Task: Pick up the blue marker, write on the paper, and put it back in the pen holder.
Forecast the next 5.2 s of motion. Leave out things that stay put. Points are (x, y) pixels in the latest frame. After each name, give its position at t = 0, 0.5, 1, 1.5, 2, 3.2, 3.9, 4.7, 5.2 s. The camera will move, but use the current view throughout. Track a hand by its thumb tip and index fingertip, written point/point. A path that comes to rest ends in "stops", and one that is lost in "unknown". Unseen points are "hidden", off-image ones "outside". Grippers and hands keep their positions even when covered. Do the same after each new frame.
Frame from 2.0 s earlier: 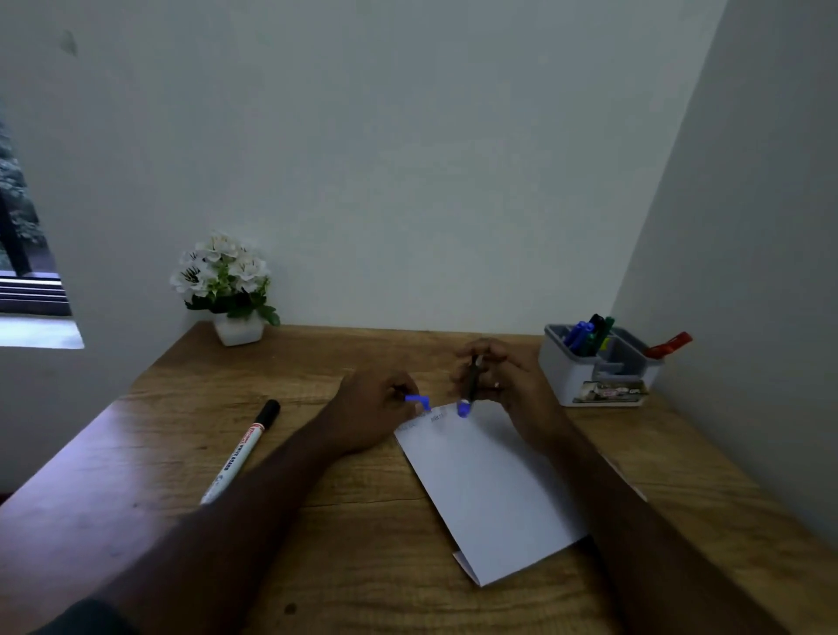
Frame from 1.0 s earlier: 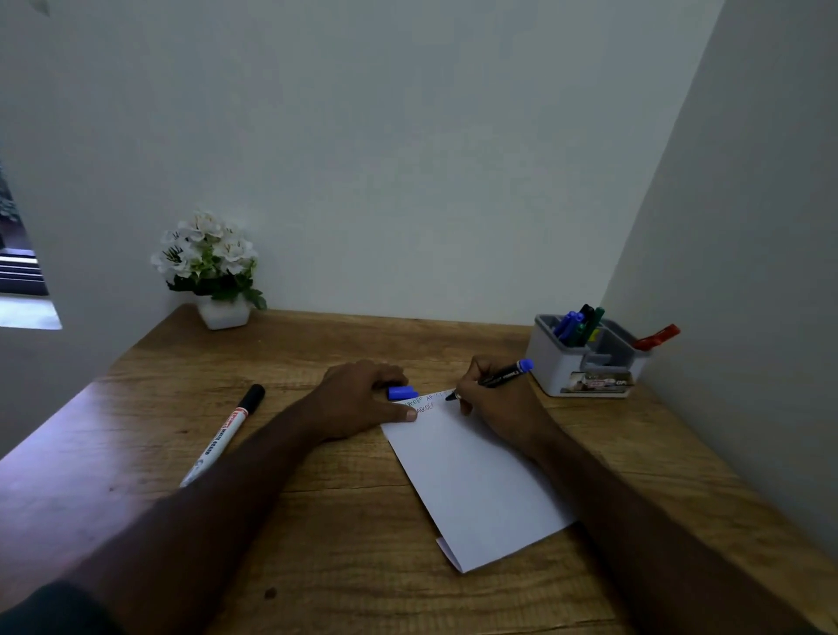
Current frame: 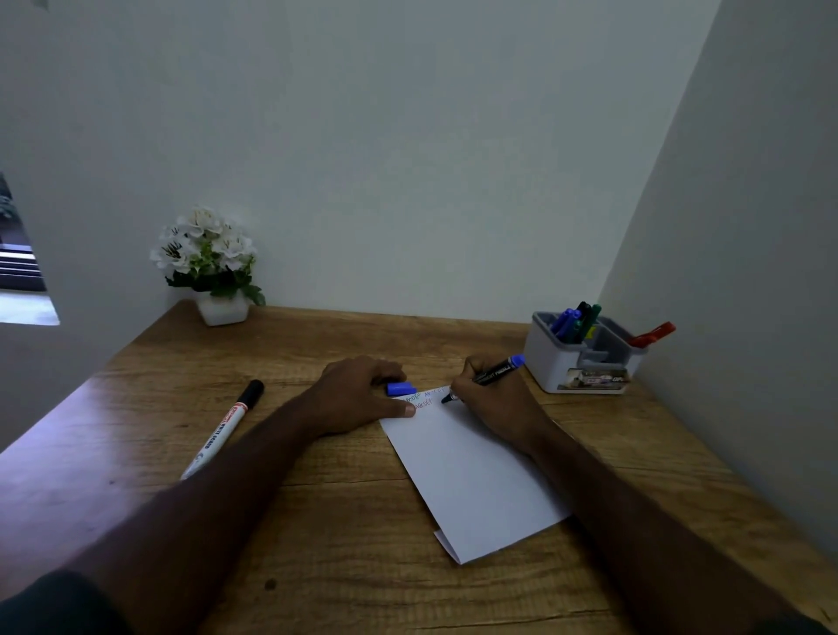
blue marker with dark barrel: (483, 378) (487, 377) (484, 377) (488, 376) (488, 374) (491, 372) (494, 372) (495, 371) (512, 365)
right hand: (456, 386)/(469, 395) (459, 382)/(475, 392) (458, 382)/(474, 392) (458, 381)/(475, 394) (462, 377)/(475, 391) (465, 378)/(482, 387) (467, 377)/(488, 386) (467, 376)/(489, 386) (482, 366)/(495, 377)

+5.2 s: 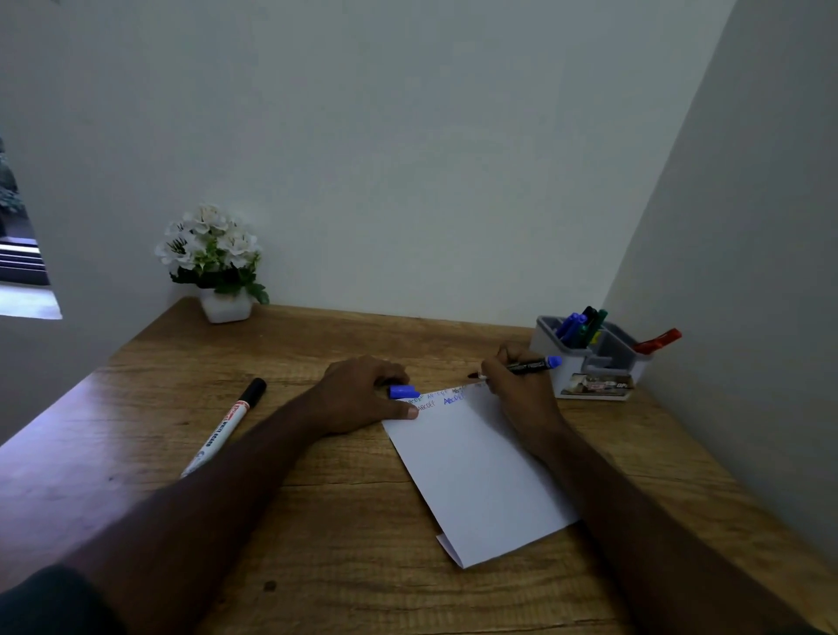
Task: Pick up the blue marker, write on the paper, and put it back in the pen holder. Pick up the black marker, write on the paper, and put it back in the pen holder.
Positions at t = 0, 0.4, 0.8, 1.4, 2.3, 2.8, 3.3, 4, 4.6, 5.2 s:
blue marker with dark barrel: (516, 369) (485, 369) (480, 368) (475, 370) (493, 377) (522, 319) (671, 291) (655, 318) (643, 338) (643, 338)
blue marker cap: (403, 391) (399, 377) (410, 366) (421, 374) (441, 390) (473, 341) (704, 287) (673, 315) (649, 336) (649, 336)
black marker with white barrel: (224, 428) (224, 428) (224, 428) (224, 428) (224, 428) (224, 428) (224, 428) (224, 428) (224, 428) (288, 386)
black marker cap: (253, 391) (253, 391) (253, 391) (253, 391) (253, 391) (253, 391) (253, 391) (253, 391) (253, 391) (268, 373)
left hand: (419, 407)/(410, 373) (398, 384)/(405, 368) (414, 376)/(418, 358) (427, 381)/(435, 367) (447, 398)/(448, 391) (469, 373)/(466, 350) (554, 321)/(548, 320) (533, 328)/(526, 332) (272, 317)/(268, 332) (258, 344)/(260, 361)
right hand: (486, 369)/(499, 381) (466, 367)/(464, 372) (468, 364)/(469, 372) (462, 369)/(475, 378) (466, 379)/(486, 379) (483, 336)/(475, 331) (691, 289)/(684, 291) (634, 298)/(641, 300) (319, 386)/(314, 380) (278, 391)/(268, 373)

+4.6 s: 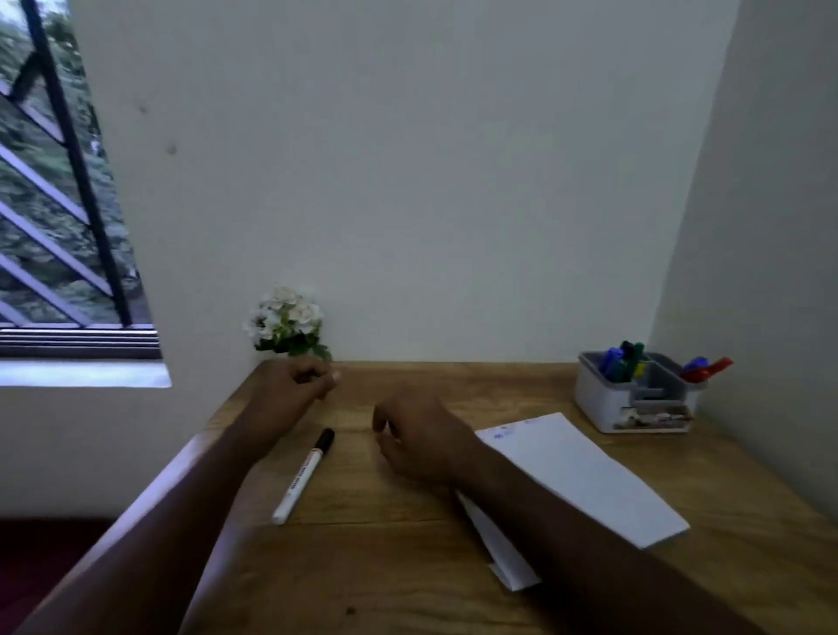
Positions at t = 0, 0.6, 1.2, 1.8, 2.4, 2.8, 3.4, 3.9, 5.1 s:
black marker with white barrel: (302, 477) (352, 434) (442, 421) (535, 407) (562, 362) (540, 411) stops
black marker cap: (325, 440) (335, 424) (397, 432) (457, 440) (433, 449) (425, 453) stops
white sheet of paper: (566, 491) (566, 491) (566, 491) (566, 491) (518, 505) (511, 514) stops
left hand: (337, 375)/(334, 388) (326, 399)/(329, 413) (450, 413)/(443, 404) (456, 441)/(467, 434) (455, 471)/(459, 435) (446, 477)/(452, 441) (450, 492)/(458, 444) stops
right hand: (379, 432)/(374, 427) (345, 439)/(336, 423) (446, 414)/(447, 411) (527, 378)/(505, 370) (524, 358)/(514, 388) (508, 422)/(515, 434) (510, 423)/(526, 431) (506, 423)/(527, 430) (511, 420)/(533, 427)

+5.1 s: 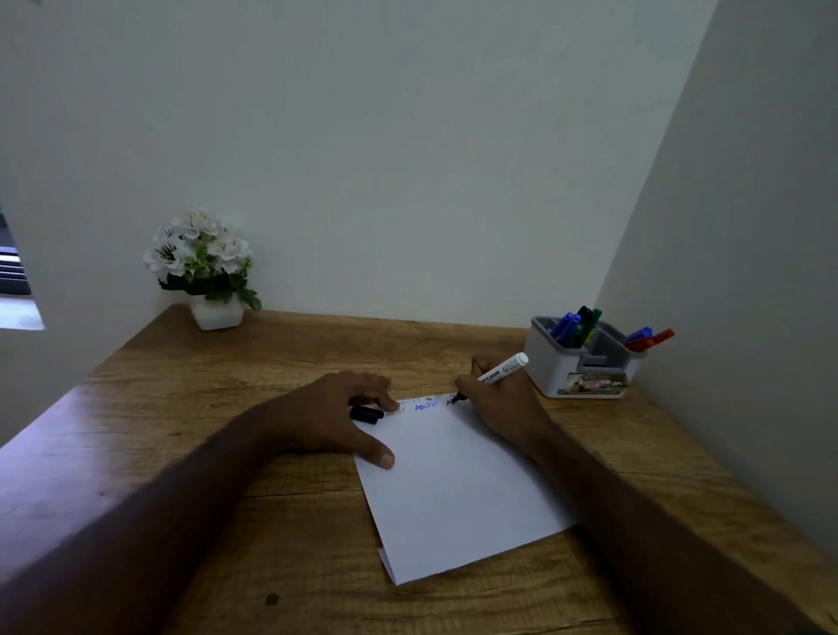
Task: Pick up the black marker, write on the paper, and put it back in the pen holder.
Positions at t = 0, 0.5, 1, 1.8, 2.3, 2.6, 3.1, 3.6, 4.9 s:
black marker with white barrel: (491, 377) (496, 374) (497, 374) (499, 373) (502, 373) (501, 372) (505, 370) (523, 366) (453, 375)
black marker cap: (367, 414) (366, 413) (366, 414) (366, 413) (366, 414) (366, 413) (366, 413) (365, 414) (405, 378)
left hand: (394, 457)/(401, 405) (394, 459)/(401, 407) (392, 458)/(402, 406) (393, 458)/(402, 407) (393, 458)/(402, 405) (392, 458)/(402, 405) (393, 457)/(403, 404) (389, 453)/(398, 397) (401, 384)/(415, 374)
right hand: (461, 382)/(484, 390) (466, 379)/(491, 386) (468, 380)/(489, 387) (471, 378)/(497, 385) (474, 379)/(499, 385) (474, 377)/(497, 384) (477, 376)/(503, 384) (487, 367)/(505, 374) (446, 375)/(455, 380)

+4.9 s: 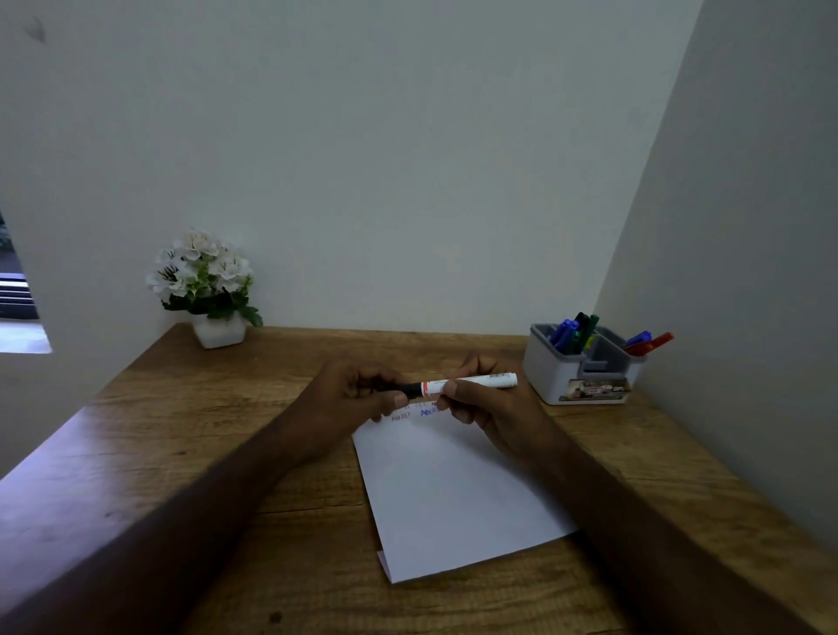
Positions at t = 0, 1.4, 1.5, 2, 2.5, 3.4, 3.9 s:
black marker with white barrel: (452, 386) (532, 275) (574, 258) (652, 323) (646, 328) (636, 336) (636, 336)
black marker cap: (405, 390) (537, 324) (593, 305) (682, 293) (666, 306) (640, 329) (640, 329)
white sheet of paper: (456, 484) (456, 484) (456, 484) (456, 484) (456, 484) (463, 473) (472, 468)
left hand: (401, 396)/(414, 385) (472, 358)/(463, 369) (501, 341)/(492, 349) (554, 346)/(547, 347) (526, 353)/(519, 352) (437, 441)/(426, 425) (524, 388)/(514, 369)
right hand: (445, 385)/(455, 390) (520, 322)/(517, 305) (570, 298)/(577, 277) (663, 305)/(664, 302) (617, 331)/(629, 324) (514, 416)/(515, 418) (646, 379)/(663, 360)

